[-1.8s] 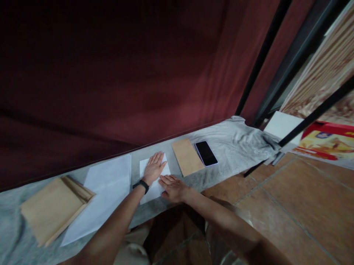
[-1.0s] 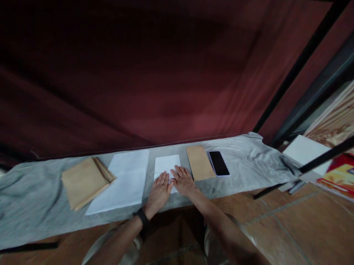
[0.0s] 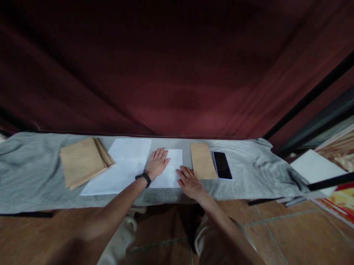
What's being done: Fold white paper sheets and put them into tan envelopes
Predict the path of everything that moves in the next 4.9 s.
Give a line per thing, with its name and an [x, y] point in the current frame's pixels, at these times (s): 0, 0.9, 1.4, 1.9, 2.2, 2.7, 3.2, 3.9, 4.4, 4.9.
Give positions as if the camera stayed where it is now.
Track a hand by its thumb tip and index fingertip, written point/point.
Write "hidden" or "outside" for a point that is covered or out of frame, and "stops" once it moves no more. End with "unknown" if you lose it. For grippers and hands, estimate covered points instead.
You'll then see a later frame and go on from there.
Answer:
left hand: [170, 161]/[169, 153] [174, 205]/[180, 190] [170, 170]/[170, 161] [161, 166]/[159, 156] [166, 170]/[169, 159] [168, 173]/[167, 162] [176, 194]/[182, 182] [162, 170]/[165, 160] [162, 169]/[159, 158] [161, 158]/[160, 151]
right hand: [179, 181]/[177, 171] [172, 173]/[171, 164] [174, 168]/[174, 160] [180, 162]/[180, 155] [168, 164]/[169, 157] [177, 159]/[178, 152] [168, 162]/[166, 156] [165, 167]/[164, 158] [178, 166]/[182, 157] [181, 159]/[182, 153]

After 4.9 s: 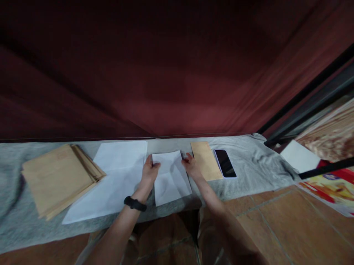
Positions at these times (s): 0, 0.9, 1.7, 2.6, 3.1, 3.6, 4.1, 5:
folded white paper sheet: [171, 177] [172, 166] [171, 173] [171, 171] [172, 172] [171, 170] stops
left hand: [162, 163]/[159, 155] [158, 181]/[170, 177] [165, 198]/[175, 187] [161, 185]/[167, 187] [162, 179]/[163, 179] [159, 173]/[157, 177] [158, 169]/[156, 171] [158, 165]/[155, 166]
right hand: [182, 161]/[182, 154] [188, 165]/[183, 167] [168, 176]/[165, 167] [188, 186]/[178, 181] [184, 178]/[184, 181] [184, 173]/[185, 174] [183, 168]/[186, 168] [183, 165]/[186, 161]

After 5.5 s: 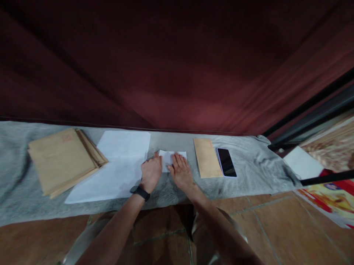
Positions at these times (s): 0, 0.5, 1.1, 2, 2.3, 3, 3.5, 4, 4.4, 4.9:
left hand: [160, 157]/[156, 156] [176, 163]/[173, 153] [168, 164]/[164, 152] [166, 164]/[163, 153] [162, 164]/[159, 154] [160, 155]/[157, 146] [165, 161]/[165, 152] [158, 159]/[161, 152] [158, 160]/[162, 154] [167, 164]/[167, 155]
right hand: [169, 167]/[172, 156] [174, 168]/[172, 156] [178, 164]/[181, 154] [172, 167]/[175, 155] [174, 166]/[179, 154] [169, 168]/[169, 155] [186, 155]/[182, 152] [184, 169]/[182, 165] [172, 171]/[170, 161] [171, 173]/[169, 161]

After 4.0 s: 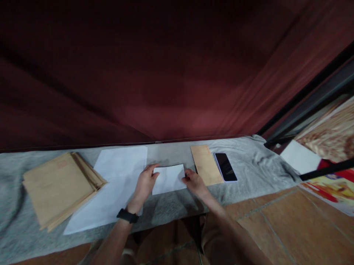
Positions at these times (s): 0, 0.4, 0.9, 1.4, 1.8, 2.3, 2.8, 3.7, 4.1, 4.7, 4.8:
left hand: [158, 173]/[160, 165] [158, 173]/[161, 166] [166, 177]/[166, 167] [167, 182]/[166, 170] [164, 183]/[168, 169] [167, 184]/[168, 171] [166, 186]/[162, 172] [165, 186]/[162, 172] [165, 187]/[163, 172] [165, 191]/[160, 178] [163, 187]/[159, 175]
right hand: [185, 179]/[182, 175] [173, 183]/[170, 173] [172, 185]/[169, 173] [179, 179]/[178, 168] [168, 181]/[168, 169] [169, 182]/[169, 171] [175, 184]/[177, 170] [176, 181]/[177, 169] [178, 180]/[179, 167] [175, 184]/[178, 170] [179, 179]/[181, 166]

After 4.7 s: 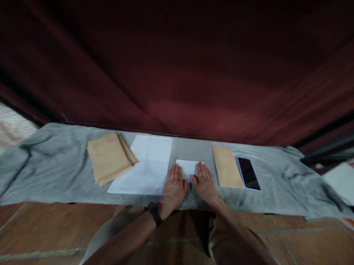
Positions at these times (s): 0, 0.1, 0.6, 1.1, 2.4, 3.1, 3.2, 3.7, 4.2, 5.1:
folded white paper sheet: [189, 171] [189, 171] [191, 173] [197, 162] [195, 174] [191, 172] stops
left hand: [184, 180]/[181, 168] [183, 176]/[181, 165] [182, 168]/[176, 154] [190, 170]/[196, 172] [190, 174]/[193, 165] [182, 162]/[184, 164] [182, 161]/[184, 162] [195, 174]/[190, 162] [192, 175]/[185, 162] [188, 176]/[189, 164]
right hand: [194, 176]/[198, 164] [198, 173]/[201, 162] [202, 167]/[204, 157] [208, 156]/[204, 157] [204, 169]/[201, 166] [193, 170]/[191, 162] [192, 170]/[190, 162] [192, 174]/[192, 163] [196, 174]/[198, 164] [192, 175]/[192, 165]

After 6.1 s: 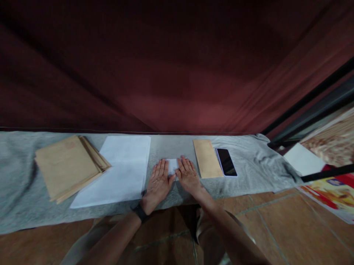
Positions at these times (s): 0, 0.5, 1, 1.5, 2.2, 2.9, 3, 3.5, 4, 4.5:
left hand: [172, 176]/[167, 163] [170, 176]/[168, 161] [171, 174]/[173, 162] [160, 164]/[159, 154] [161, 167]/[163, 160] [172, 173]/[167, 162] [172, 174]/[167, 162] [170, 174]/[164, 162] [167, 174]/[164, 162] [172, 178]/[172, 166]
right hand: [177, 171]/[178, 161] [184, 163]/[180, 157] [173, 170]/[172, 162] [177, 168]/[177, 158] [171, 174]/[170, 163] [176, 173]/[178, 162] [177, 173]/[178, 162] [178, 173]/[181, 162] stops

